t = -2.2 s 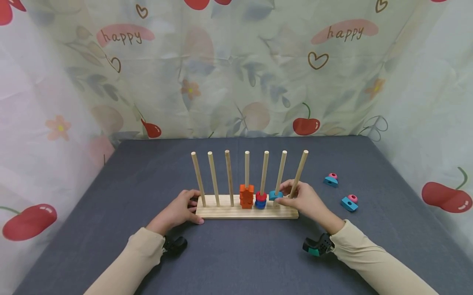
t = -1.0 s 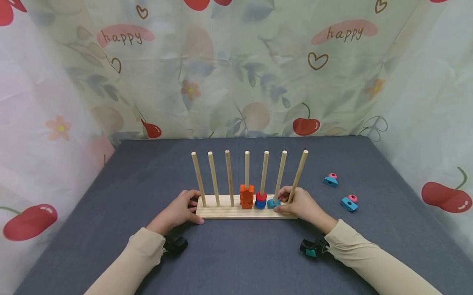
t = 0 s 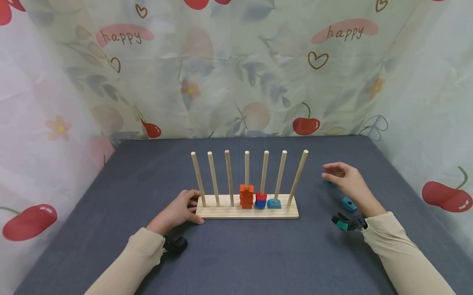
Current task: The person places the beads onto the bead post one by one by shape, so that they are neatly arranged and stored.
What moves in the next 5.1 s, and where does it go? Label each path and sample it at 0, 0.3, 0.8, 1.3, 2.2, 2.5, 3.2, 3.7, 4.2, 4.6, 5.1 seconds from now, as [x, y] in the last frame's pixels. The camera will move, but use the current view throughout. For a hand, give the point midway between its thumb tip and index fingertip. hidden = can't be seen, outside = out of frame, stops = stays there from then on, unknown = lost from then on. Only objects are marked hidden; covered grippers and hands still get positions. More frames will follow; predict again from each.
blue semicircular bead: [330, 183] [330, 183] [330, 180] [330, 183] [324, 179] [318, 168] [317, 140] [309, 137] [292, 144] [284, 149] [284, 150]
right hand: [318, 169] [329, 172] [327, 177] [327, 178] [320, 175] [314, 165] [317, 140] [309, 138] [292, 144] [285, 148] [284, 148]

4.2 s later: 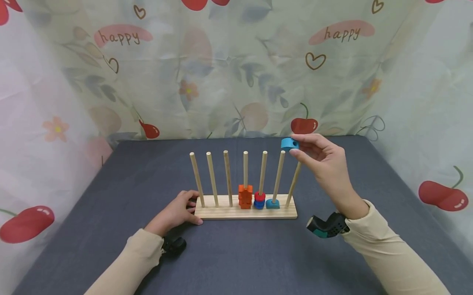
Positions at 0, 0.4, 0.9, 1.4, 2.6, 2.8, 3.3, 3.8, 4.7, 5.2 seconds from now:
blue semicircular bead: [290, 144] [283, 149] [282, 150] [282, 149] [276, 187] [275, 194] [273, 200] stops
right hand: [290, 144] [283, 148] [282, 148] [282, 148] [273, 186] [272, 192] [271, 199] [272, 200] [289, 193] [326, 189]

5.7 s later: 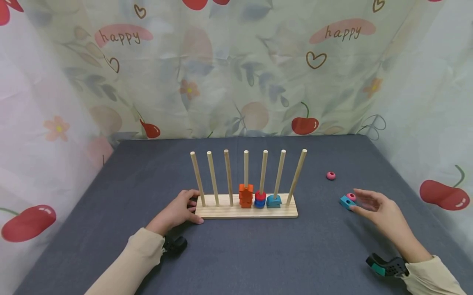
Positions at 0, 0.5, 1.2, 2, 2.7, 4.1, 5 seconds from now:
blue semicircular bead: [347, 202] [347, 203] [348, 203] [346, 204] [331, 188] [309, 163] [303, 145]
right hand: [345, 196] [343, 202] [345, 203] [341, 204] [326, 185] [304, 160] [299, 145]

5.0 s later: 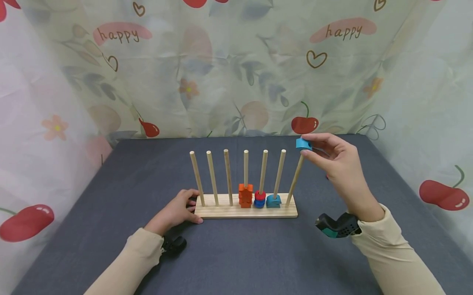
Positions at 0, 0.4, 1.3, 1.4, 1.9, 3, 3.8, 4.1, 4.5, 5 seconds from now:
blue semicircular bead: [304, 145] [301, 149] [303, 147] [303, 147] [303, 141] [285, 147] [278, 177] [276, 189] [275, 196] [275, 196]
right hand: [299, 145] [295, 147] [297, 146] [297, 147] [298, 141] [281, 146] [273, 177] [271, 189] [271, 198] [278, 193]

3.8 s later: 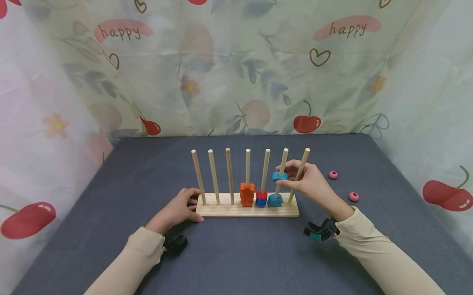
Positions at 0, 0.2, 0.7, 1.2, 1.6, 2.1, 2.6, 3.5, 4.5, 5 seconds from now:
blue semicircular bead: [280, 176] [278, 189] [276, 195] stops
pink round bead: [353, 197] [353, 197] [353, 197] [353, 197] [353, 197] [353, 197] [353, 196] [343, 168] [309, 146] [307, 145]
right hand: [275, 176] [273, 188] [272, 198] [279, 193] [315, 180] [346, 184] [344, 192] [333, 167] [304, 147] [305, 147]

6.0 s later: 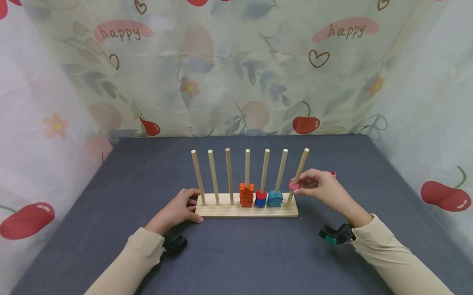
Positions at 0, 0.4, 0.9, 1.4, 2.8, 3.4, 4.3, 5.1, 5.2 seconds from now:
pink round bead: [294, 186] [289, 201] stops
pink round bead: [333, 174] [333, 174] [333, 174] hidden [332, 172] [324, 147] [308, 147] [296, 179] [294, 184]
right hand: [292, 187] [286, 199] [286, 200] [304, 180] [325, 170] [320, 146] [307, 147] [293, 180] [291, 186]

